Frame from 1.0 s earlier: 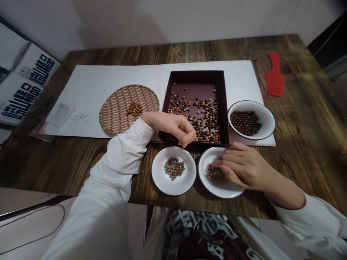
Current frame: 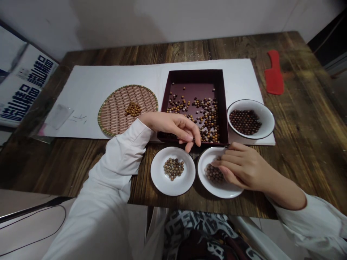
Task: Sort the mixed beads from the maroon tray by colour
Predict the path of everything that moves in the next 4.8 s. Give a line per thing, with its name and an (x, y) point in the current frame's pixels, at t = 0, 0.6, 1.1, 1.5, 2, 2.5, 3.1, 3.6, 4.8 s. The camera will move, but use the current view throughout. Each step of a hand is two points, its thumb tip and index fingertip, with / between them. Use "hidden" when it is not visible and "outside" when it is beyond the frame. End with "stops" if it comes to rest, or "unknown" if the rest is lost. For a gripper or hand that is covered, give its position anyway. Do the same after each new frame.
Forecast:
left hand: (194, 142)/(199, 148) (193, 152)/(190, 145) (193, 153)/(189, 142) (193, 151)/(191, 144) (194, 150)/(199, 148) (197, 145)/(198, 148) stops
right hand: (220, 165)/(213, 166) (209, 182)/(195, 155) (199, 177)/(188, 148) (203, 177)/(191, 147) (262, 131)/(250, 108) (290, 117)/(266, 103) (277, 115)/(259, 119) (273, 117)/(255, 122) (252, 120)/(255, 121)

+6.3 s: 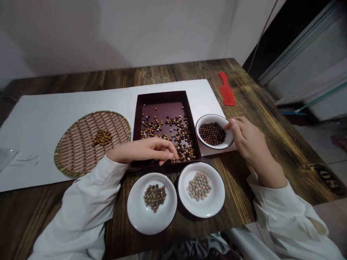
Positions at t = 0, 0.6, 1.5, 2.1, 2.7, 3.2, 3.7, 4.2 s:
olive green bead: hidden hidden hidden hidden hidden (180, 154) (172, 164) (164, 179)
left hand: (175, 158)/(176, 162) (177, 147)/(179, 134) (172, 146)/(176, 143) (172, 145)/(174, 144) (172, 146)/(173, 146) (178, 154)/(180, 154) (171, 168)/(173, 167) (162, 181)/(168, 182)
right hand: (230, 122)/(224, 130) (230, 124)/(222, 128) (227, 127)/(222, 122) (226, 128)/(221, 124) (226, 128)/(221, 124) (225, 128)/(219, 125) stops

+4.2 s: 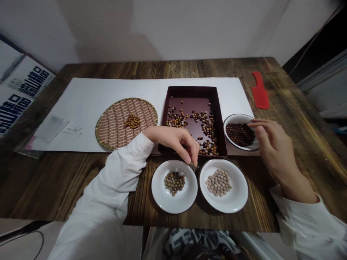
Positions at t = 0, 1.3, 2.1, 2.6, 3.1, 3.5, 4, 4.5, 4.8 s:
left hand: (191, 166)/(195, 168) (188, 168)/(197, 168) (189, 169)/(202, 166) (190, 168)/(208, 165) (191, 168)/(207, 164) (199, 155)/(206, 154) (201, 135)/(203, 132) (196, 145)/(207, 132) (195, 144)/(206, 134)

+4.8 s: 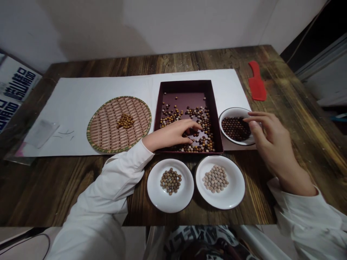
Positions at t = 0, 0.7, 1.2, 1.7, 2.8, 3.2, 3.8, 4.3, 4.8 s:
left hand: (191, 141)/(202, 131) (192, 140)/(202, 136) (193, 142)/(201, 138) (197, 146)/(204, 142) (198, 145)/(199, 147) (196, 146)/(198, 147) (196, 146)/(197, 148) (196, 146)/(196, 147) (198, 143)/(197, 144)

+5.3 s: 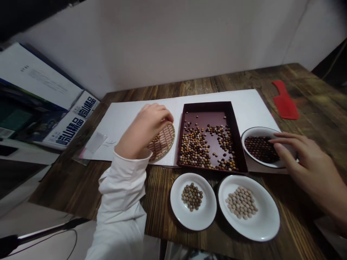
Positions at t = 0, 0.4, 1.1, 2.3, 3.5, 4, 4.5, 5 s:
amber yellow bead: hidden (146, 131) (145, 139) (147, 137) hidden hidden hidden hidden
left hand: (171, 121)/(171, 124) (144, 130)/(144, 131) (144, 140)/(143, 139) (144, 138)/(145, 136) (149, 131)/(151, 129) stops

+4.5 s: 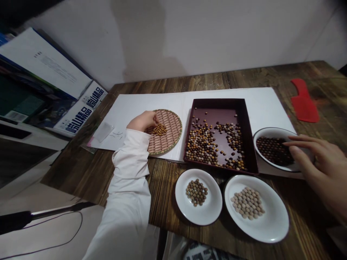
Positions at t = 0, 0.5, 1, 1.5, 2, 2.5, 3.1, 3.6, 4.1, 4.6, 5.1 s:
left hand: (154, 126)/(158, 124) (156, 125)/(157, 124) (151, 130)/(151, 129) (151, 131)/(151, 129) (151, 130)/(151, 129) (203, 132)/(202, 127) (217, 151)/(217, 140) (215, 149)/(216, 149) (216, 150)/(220, 144) (218, 162)/(222, 152) (217, 155)/(219, 155)

